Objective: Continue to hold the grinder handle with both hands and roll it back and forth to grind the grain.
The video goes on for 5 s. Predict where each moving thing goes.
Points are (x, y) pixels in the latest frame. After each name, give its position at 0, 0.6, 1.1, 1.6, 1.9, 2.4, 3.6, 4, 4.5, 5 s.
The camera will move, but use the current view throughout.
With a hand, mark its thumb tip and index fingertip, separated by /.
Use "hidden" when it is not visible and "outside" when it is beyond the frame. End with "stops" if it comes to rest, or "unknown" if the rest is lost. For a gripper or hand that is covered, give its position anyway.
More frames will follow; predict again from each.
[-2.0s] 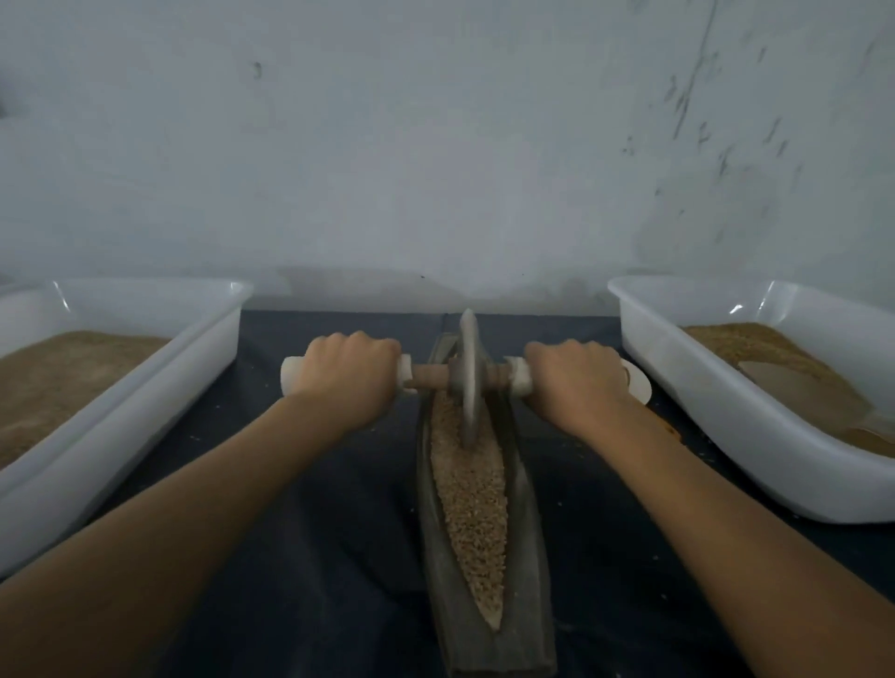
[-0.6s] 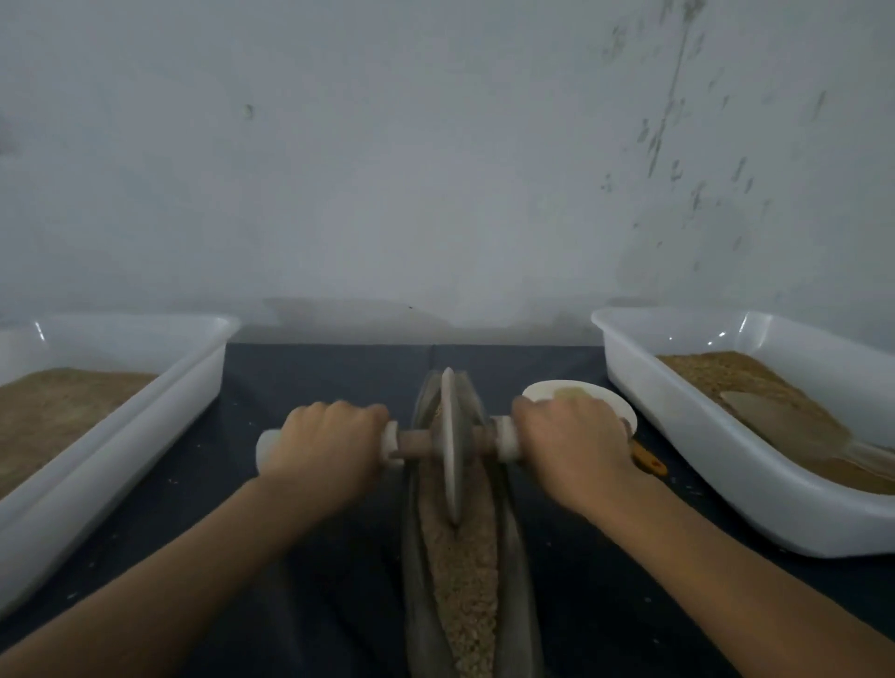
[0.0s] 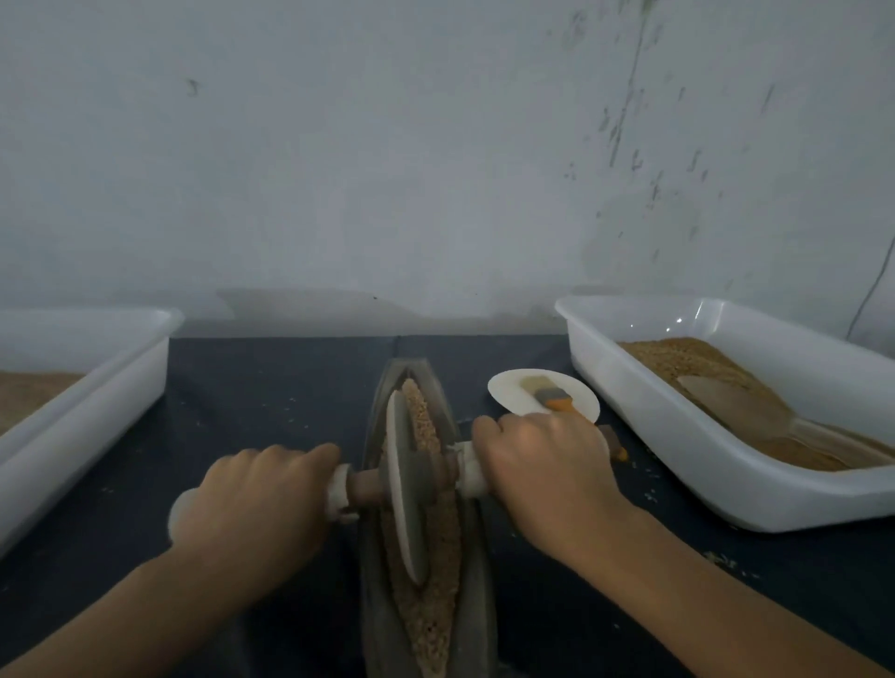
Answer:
metal grinding wheel with wooden axle handles: (406, 481) (423, 521) (414, 412) (426, 439) (412, 438) (410, 413) (434, 505) (407, 401) (428, 489) (425, 474)
left hand: (337, 494)/(317, 486) (324, 546)/(316, 522) (345, 423)/(344, 416) (339, 438)/(339, 431) (336, 455)/(332, 442) (341, 425)/(336, 417) (334, 516)/(326, 494) (341, 418)/(340, 409) (339, 498)/(332, 476) (331, 486)/(328, 464)
right hand: (525, 489)/(513, 468) (546, 548)/(534, 505) (487, 413)/(500, 398) (495, 445)/(510, 431) (500, 444)/(505, 429) (476, 413)/(483, 398) (503, 545)/(497, 494) (474, 405)/(474, 391) (504, 529)/(508, 485) (503, 523)/(503, 478)

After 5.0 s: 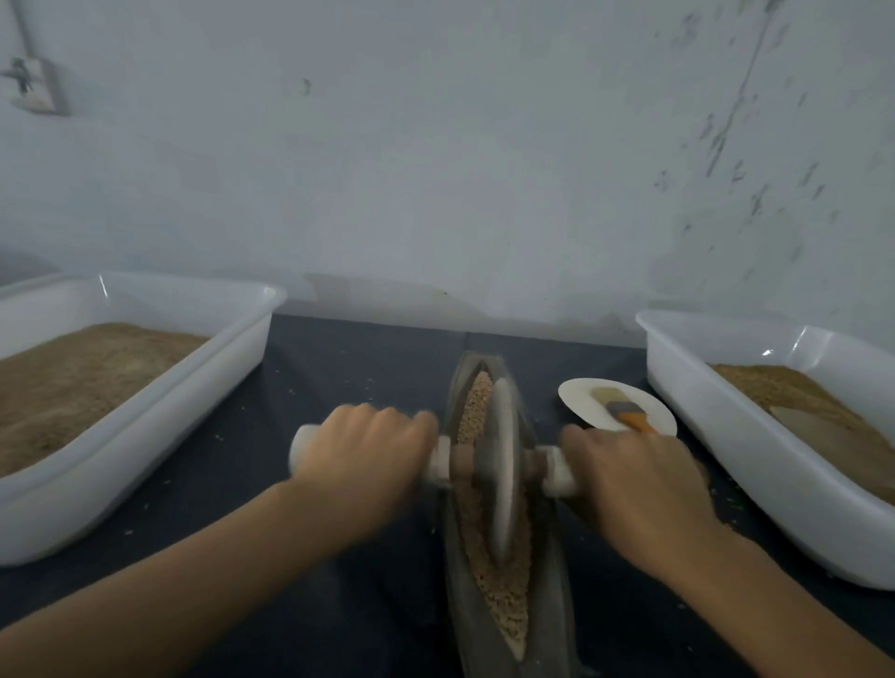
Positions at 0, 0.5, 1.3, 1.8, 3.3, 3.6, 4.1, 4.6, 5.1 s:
metal grinding wheel with wooden axle handles: (502, 466) (482, 402) (481, 401) (502, 461) (501, 481) (493, 398) (501, 470) (501, 486) (482, 397)
left hand: (412, 463)/(414, 442) (421, 411)/(416, 401) (420, 407)/(412, 396) (406, 450)/(406, 437) (406, 476)/(398, 459) (413, 395)/(412, 385) (403, 448)/(403, 437) (401, 479)/(405, 452) (412, 401)/(406, 388)
right hand: (573, 526)/(581, 481) (546, 406)/(548, 393) (538, 405)/(544, 393) (576, 501)/(587, 474) (616, 544)/(612, 493) (550, 408)/(564, 391) (598, 538)/(603, 487) (607, 555)/(608, 504) (550, 402)/(557, 384)

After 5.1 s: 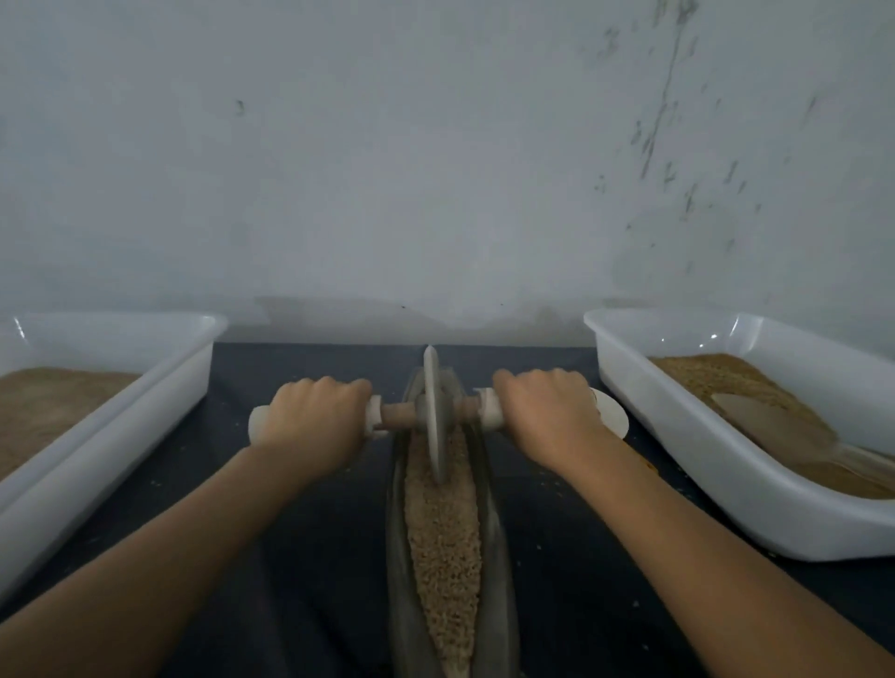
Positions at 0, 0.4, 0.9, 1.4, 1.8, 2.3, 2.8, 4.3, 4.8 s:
metal grinding wheel with wooden axle handles: (434, 412) (454, 536) (449, 428) (442, 452) (450, 499) (439, 414) (448, 509) (467, 519) (444, 461)
left hand: (363, 423)/(354, 410) (342, 542)/(329, 517) (358, 425)/(357, 409) (360, 453)/(348, 441) (341, 515)/(333, 486) (364, 416)/(355, 408) (349, 537)/(336, 499) (346, 519)/(333, 496) (350, 467)/(342, 454)
right hand: (502, 410)/(506, 392) (588, 596)/(575, 542) (509, 440)/(515, 422) (534, 463)/(533, 441) (558, 547)/(555, 502) (504, 414)/(511, 395) (578, 580)/(562, 518) (541, 554)/(554, 518) (518, 474)/(519, 452)

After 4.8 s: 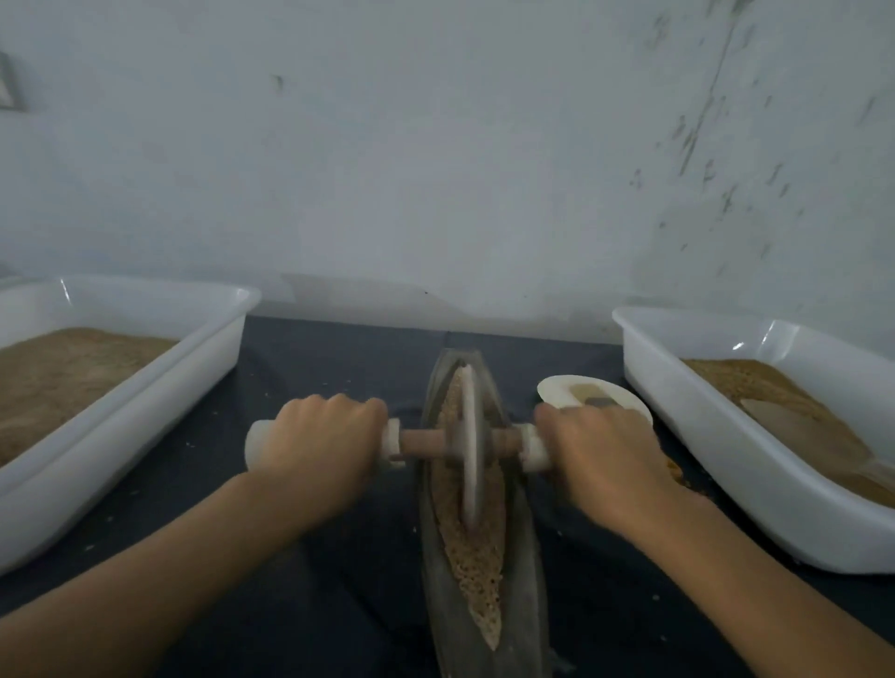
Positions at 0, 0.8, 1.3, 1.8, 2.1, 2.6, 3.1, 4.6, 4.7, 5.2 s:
metal grinding wheel with wooden axle handles: (470, 443) (481, 453) (464, 396) (492, 513) (470, 395) (488, 503) (479, 450) (478, 448) (489, 503) (473, 396)
left hand: (378, 442)/(372, 429) (381, 459)/(378, 435) (391, 399)/(385, 388) (383, 509)/(365, 475) (383, 395)/(385, 378) (384, 495)/(375, 469) (384, 447)/(385, 420) (380, 456)/(374, 438) (366, 505)/(355, 485) (386, 398)/(389, 386)
right hand: (542, 462)/(546, 440) (535, 480)/(545, 451) (530, 402)/(533, 385) (552, 527)/(570, 499) (522, 400)/(531, 382) (547, 519)/(572, 496) (537, 479)/(545, 451) (540, 469)/(545, 442) (562, 545)/(568, 492) (524, 399)/(530, 384)

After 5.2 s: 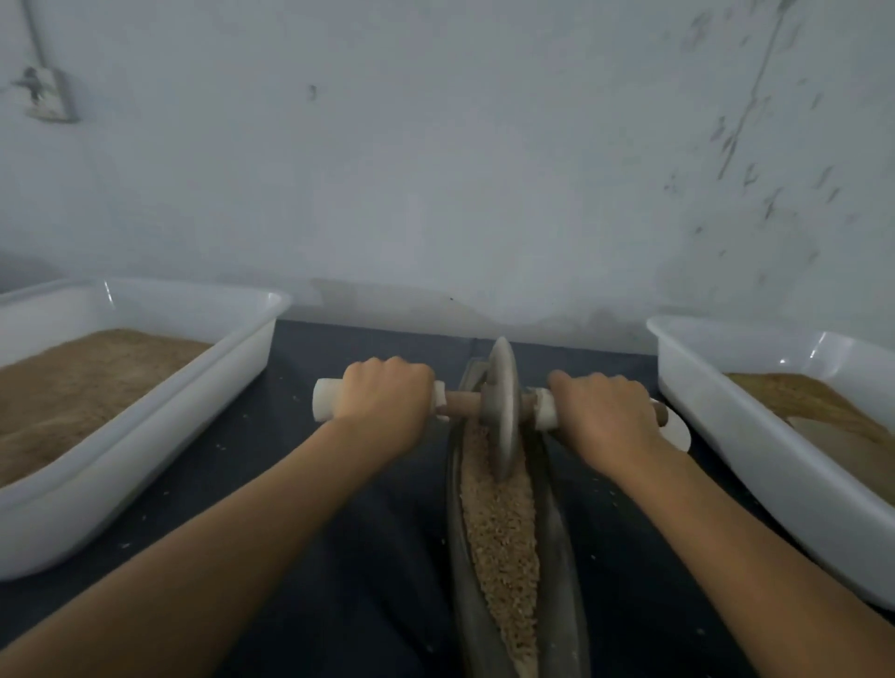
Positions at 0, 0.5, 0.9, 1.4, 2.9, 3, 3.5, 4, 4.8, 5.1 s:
metal grinding wheel with wooden axle handles: (502, 407) (517, 510) (507, 449) (501, 428) (497, 437) (499, 414) (507, 530) (506, 470) (490, 489) (501, 488)
left hand: (413, 406)/(417, 394) (406, 489)/(400, 473) (418, 439)/(416, 425) (417, 419)/(413, 407) (422, 423)/(415, 415) (424, 406)/(422, 396) (420, 530)/(398, 501) (415, 465)/(418, 444) (421, 492)/(406, 470) (425, 485)/(403, 470)
right hand: (555, 411)/(562, 396) (615, 549)/(632, 520) (590, 481)/(606, 459) (574, 440)/(590, 431) (583, 454)/(587, 437) (571, 426)/(581, 412) (618, 580)/(619, 529) (580, 493)/(595, 471) (595, 517)/(594, 484) (576, 500)/(578, 463)

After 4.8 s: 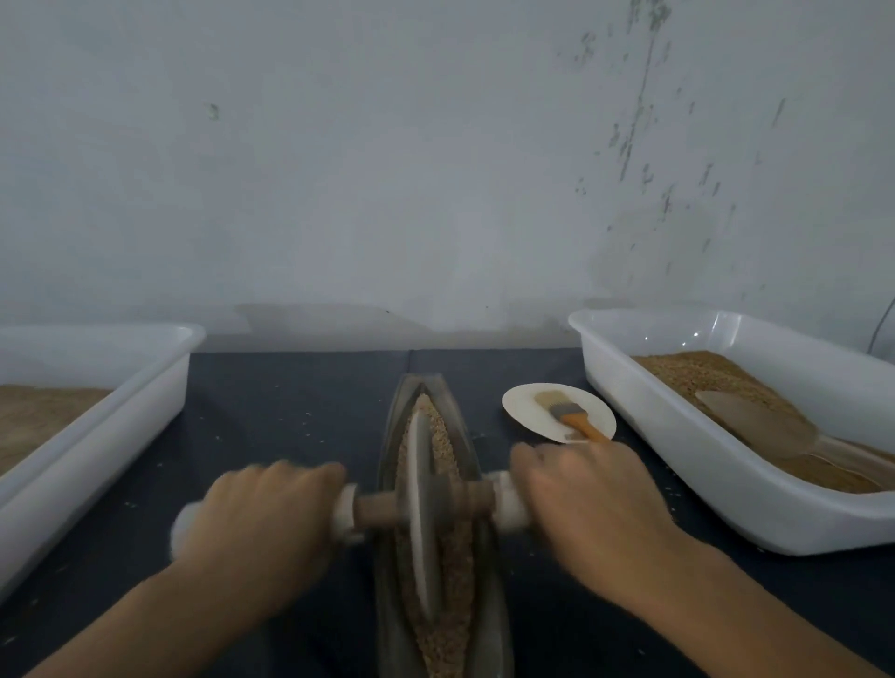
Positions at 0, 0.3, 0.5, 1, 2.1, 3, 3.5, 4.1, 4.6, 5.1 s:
metal grinding wheel with wooden axle handles: (424, 506) (435, 504) (429, 426) (424, 525) (428, 426) (433, 486) (428, 437) (445, 507) (453, 539) (424, 413)
left hand: (355, 520)/(336, 501) (357, 513)/(330, 501) (358, 427)/(350, 422) (341, 542)/(316, 523) (351, 430)/(347, 422) (353, 498)/(334, 478) (348, 442)/(338, 432) (343, 517)/(323, 499) (321, 583)/(309, 542) (354, 426)/(343, 417)
right hand: (528, 517)/(523, 485) (510, 503)/(507, 466) (494, 426)/(505, 413) (539, 538)/(528, 492) (496, 427)/(499, 405) (521, 503)/(517, 467) (499, 439)/(504, 417) (523, 507)/(534, 483) (545, 551)/(552, 514) (497, 420)/(502, 401)

